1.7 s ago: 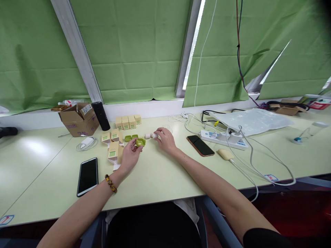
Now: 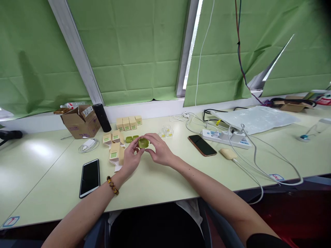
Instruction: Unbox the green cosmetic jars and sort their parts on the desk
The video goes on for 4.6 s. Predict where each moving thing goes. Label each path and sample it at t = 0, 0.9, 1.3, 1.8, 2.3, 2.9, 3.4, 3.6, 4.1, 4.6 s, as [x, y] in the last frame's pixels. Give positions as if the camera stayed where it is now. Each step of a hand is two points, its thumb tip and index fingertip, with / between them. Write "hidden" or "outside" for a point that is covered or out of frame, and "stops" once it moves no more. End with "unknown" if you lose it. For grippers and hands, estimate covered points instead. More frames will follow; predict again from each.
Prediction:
green cosmetic jar: [143, 143] [149, 143] [148, 147] stops
left hand: [145, 148]/[141, 137] [142, 147]/[142, 142] [142, 147]/[142, 147] [142, 146]/[141, 146] [143, 146]/[141, 147] [143, 146]/[143, 144] [146, 151]/[145, 141] [145, 151]/[144, 141] [147, 153]/[148, 144] [146, 152]/[147, 142]
right hand: [147, 149]/[140, 137] [154, 146]/[148, 137] [148, 152]/[147, 143] [148, 150]/[148, 141] [146, 152]/[146, 142] [145, 150]/[144, 141] [150, 150]/[147, 143] [150, 148]/[147, 144] [151, 147]/[146, 149] [151, 146]/[148, 146]

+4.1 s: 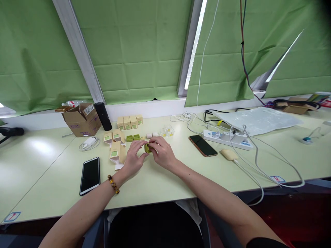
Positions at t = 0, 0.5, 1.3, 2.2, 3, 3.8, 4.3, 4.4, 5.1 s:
green cosmetic jar: [147, 148] [147, 146] [144, 150] [143, 152] [142, 152] [136, 141] [137, 143] stops
left hand: [147, 152]/[149, 143] [146, 151]/[147, 141] [143, 154]/[143, 147] [141, 155]/[140, 152] [141, 154]/[142, 152] [134, 143]/[136, 146] [132, 146]/[134, 150] stops
right hand: [152, 146]/[147, 148] [151, 145]/[148, 146] [149, 131]/[147, 132] [147, 141]/[146, 142] [155, 151]/[154, 152] [154, 154]/[153, 156] stops

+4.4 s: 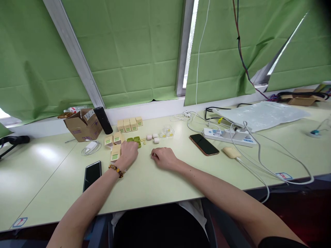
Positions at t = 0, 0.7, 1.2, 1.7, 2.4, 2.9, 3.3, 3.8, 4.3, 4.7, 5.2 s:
small beige carton with green label: [139, 121] [139, 121] [139, 121] [139, 121] [139, 121] [139, 121] [142, 123] [145, 136] [149, 152] [147, 150] [148, 148]
left hand: [133, 148]/[135, 153] [131, 148]/[134, 153] [119, 135]/[120, 140] [114, 130]/[115, 131] [138, 124]/[136, 117] [142, 125]/[141, 118] [141, 124]/[142, 118] [144, 135]/[140, 127] [148, 160]/[145, 145] [145, 152]/[141, 145] [141, 149]/[142, 144]
right hand: [154, 156]/[154, 157] [155, 157]/[154, 157] [154, 157]/[153, 157] [154, 158]/[153, 156] [154, 158]/[153, 156] [154, 159]/[152, 156] [154, 159]/[152, 157] [159, 147]/[162, 147] [155, 164]/[156, 155] [150, 151]/[153, 152] [153, 151]/[150, 149]

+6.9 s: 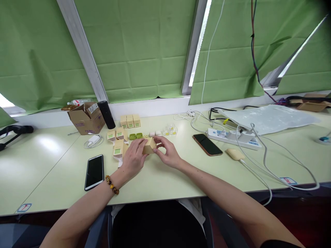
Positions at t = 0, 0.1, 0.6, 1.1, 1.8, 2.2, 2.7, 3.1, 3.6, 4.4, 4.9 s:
small beige carton with green label: [149, 145] [149, 145] [148, 146] [149, 147] [149, 145] [150, 145] [148, 144] [147, 144] [148, 146] [139, 137] [144, 138]
green cosmetic jar in clear wrap: hidden hidden hidden hidden hidden hidden [147, 144] [149, 144] [155, 145] [164, 146] [161, 154]
left hand: [147, 153]/[149, 140] [147, 153]/[149, 140] [145, 153]/[149, 141] [144, 153]/[151, 141] [144, 153]/[147, 141] [145, 153]/[151, 144] [142, 151]/[146, 136] [141, 151]/[147, 137] [141, 154]/[154, 141] [138, 145]/[136, 130] [138, 141]/[144, 136]
right hand: [153, 149]/[152, 139] [154, 149]/[153, 138] [155, 151]/[152, 137] [155, 153]/[152, 138] [161, 143]/[161, 134] [166, 139]/[161, 134] [160, 145]/[151, 141] [155, 146]/[152, 139] [154, 146]/[153, 147] [163, 142]/[165, 143] [160, 140]/[159, 138]

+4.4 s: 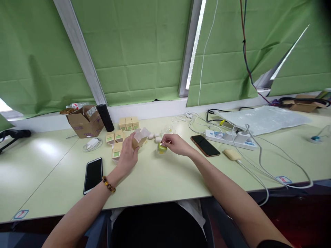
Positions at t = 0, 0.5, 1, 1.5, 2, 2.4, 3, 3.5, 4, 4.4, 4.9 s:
small beige carton with green label: [138, 139] [143, 141] [149, 146] [144, 141] [149, 142] [148, 142] [149, 143] [148, 144] [148, 144] [149, 144] [151, 147]
green cosmetic jar in clear wrap: [162, 148] [159, 156] stops
left hand: [137, 147]/[135, 133] [137, 143]/[143, 139] [140, 146]/[146, 144] [141, 147]/[142, 141] [146, 151]/[144, 142] [147, 152]/[143, 142] [146, 157]/[143, 144] [146, 153]/[146, 145] [149, 154]/[144, 146] [147, 154]/[146, 147] [149, 152]/[151, 148]
right hand: [161, 144]/[163, 145] [158, 142]/[157, 140] [152, 147]/[150, 143] [156, 143]/[152, 141] [151, 148]/[151, 140] [149, 149]/[150, 140] [152, 146]/[151, 139] [150, 148]/[150, 140] [151, 147]/[150, 140] [151, 148]/[153, 139] [153, 149]/[154, 145]

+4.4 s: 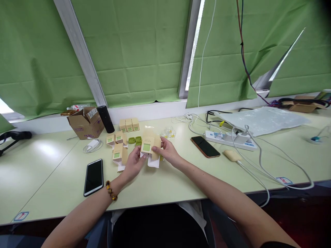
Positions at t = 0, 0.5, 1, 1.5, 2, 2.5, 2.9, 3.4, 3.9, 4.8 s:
small beige carton with green label: [150, 145] [152, 148] [145, 141] [147, 146] [148, 147] [136, 137] [108, 134] [103, 153] [109, 154] [109, 154]
left hand: [148, 155]/[147, 148] [149, 153]/[151, 149] [141, 146]/[141, 145] [133, 152]/[140, 153] [137, 151]/[139, 154] [134, 142]/[132, 143] [104, 139]/[97, 140] [100, 156]/[93, 149] [108, 156]/[102, 154] [112, 141]/[109, 136]
right hand: [152, 149]/[153, 140] [153, 150]/[154, 146] [163, 136]/[158, 141] [161, 138]/[158, 142] [162, 138]/[159, 142] [164, 137]/[158, 141] [164, 136]/[158, 141] [163, 137]/[158, 141] [162, 138]/[157, 142] [160, 140]/[157, 144]

